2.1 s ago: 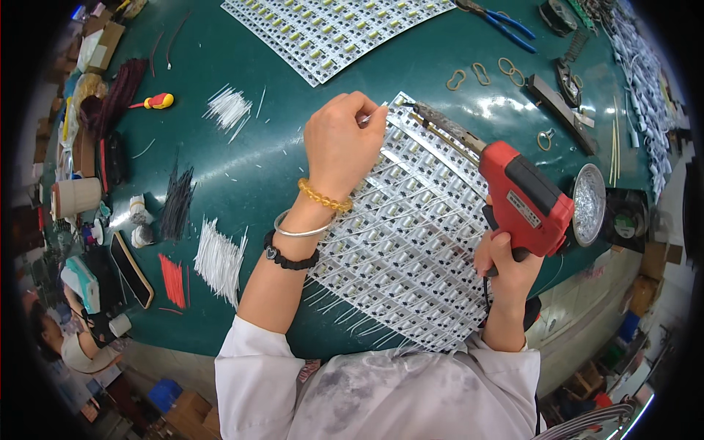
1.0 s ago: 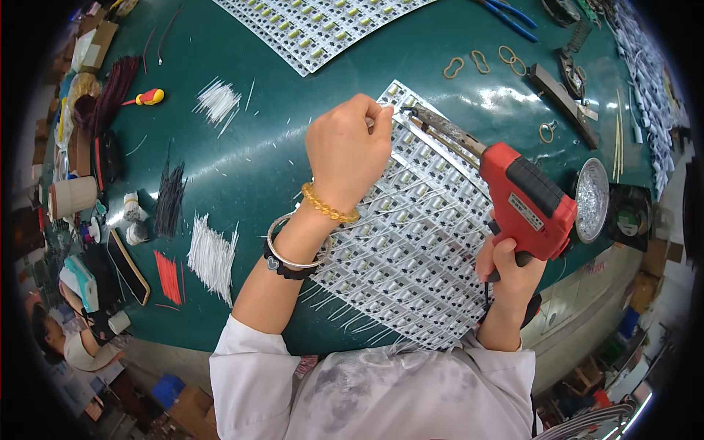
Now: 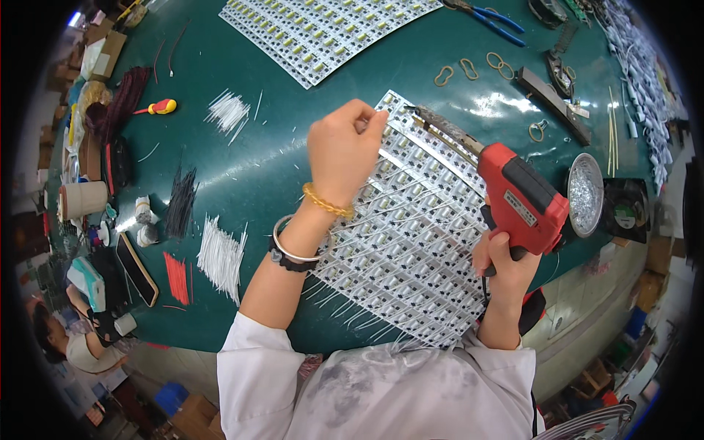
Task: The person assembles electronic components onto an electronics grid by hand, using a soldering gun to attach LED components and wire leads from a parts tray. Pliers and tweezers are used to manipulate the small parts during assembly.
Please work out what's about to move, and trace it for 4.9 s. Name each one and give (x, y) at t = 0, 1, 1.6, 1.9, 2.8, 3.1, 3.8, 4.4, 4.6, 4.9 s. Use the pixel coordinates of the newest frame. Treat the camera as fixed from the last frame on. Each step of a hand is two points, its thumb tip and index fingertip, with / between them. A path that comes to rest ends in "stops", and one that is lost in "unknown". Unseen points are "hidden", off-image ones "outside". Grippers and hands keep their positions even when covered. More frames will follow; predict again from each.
red soldering gun: (517, 196) (514, 200) (507, 205) (518, 206) (530, 211) (523, 210) (525, 213) (534, 216) (530, 217) (524, 215)
left hand: (380, 114)/(370, 120) (390, 120)/(377, 119) (391, 119)/(376, 119) (392, 120)/(378, 119) (398, 129)/(385, 132) (399, 131)/(386, 134) (399, 132)/(386, 134) (401, 130)/(392, 132) (402, 132)/(391, 138) (401, 132)/(390, 140)
right hand: (489, 232)/(494, 217) (499, 232)/(494, 212) (485, 240)/(495, 215) (487, 240)/(496, 216) (508, 246)/(511, 224) (498, 246)/(505, 231) (493, 250)/(505, 232) (514, 250)/(518, 221) (500, 252)/(513, 226) (493, 252)/(506, 229)

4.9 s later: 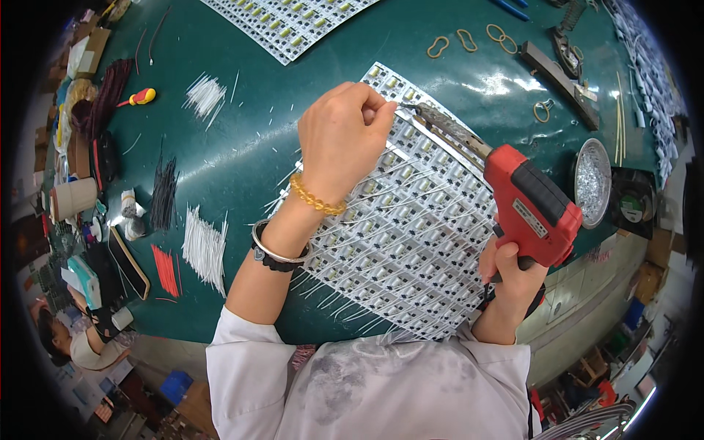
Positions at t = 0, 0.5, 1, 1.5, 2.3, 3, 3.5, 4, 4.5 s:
red soldering gun: (527, 202) (540, 213) (550, 220) (528, 216) (546, 224) (567, 246) (559, 245) (553, 224) (543, 221)
small bunch of short white wires: hidden hidden hidden hidden hidden (221, 86) (308, 95) (393, 122) (386, 124)
left hand: (389, 109)/(377, 117) (392, 107)/(378, 110) (403, 113)/(390, 114) (402, 122)/(390, 123) (396, 117)/(385, 119) (209, 97)/(203, 96) (300, 105)/(291, 112) (409, 121)/(390, 122) (405, 122)/(385, 124)
right hand: (492, 243)/(506, 216) (497, 251)/(511, 225) (518, 253)/(520, 240) (506, 251)/(513, 218) (510, 261)/(524, 229) (539, 276)/(546, 242) (527, 276)/(545, 240) (524, 258)/(521, 247) (527, 260)/(517, 227)

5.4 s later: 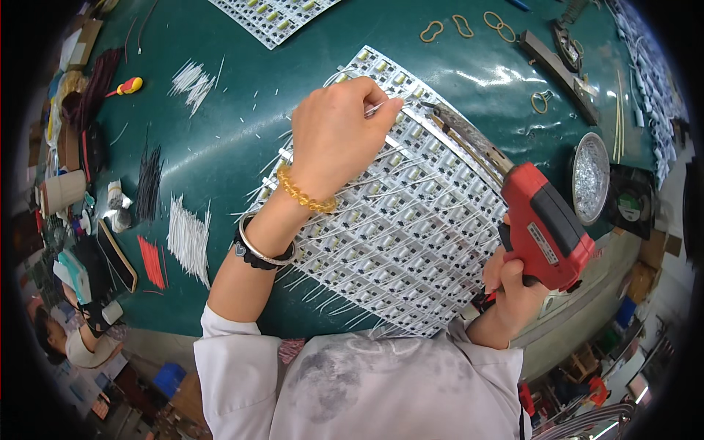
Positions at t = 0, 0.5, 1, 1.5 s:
red soldering gun: (543, 222) (558, 237) (543, 229) (535, 228)
small bunch of short white wires: (375, 108) (391, 129) stops
left hand: (399, 105)/(377, 109) (410, 120)/(393, 127) stops
right hand: (504, 259)/(520, 226) (536, 274)/(531, 227) (524, 266)/(516, 231) (487, 266)/(509, 241)

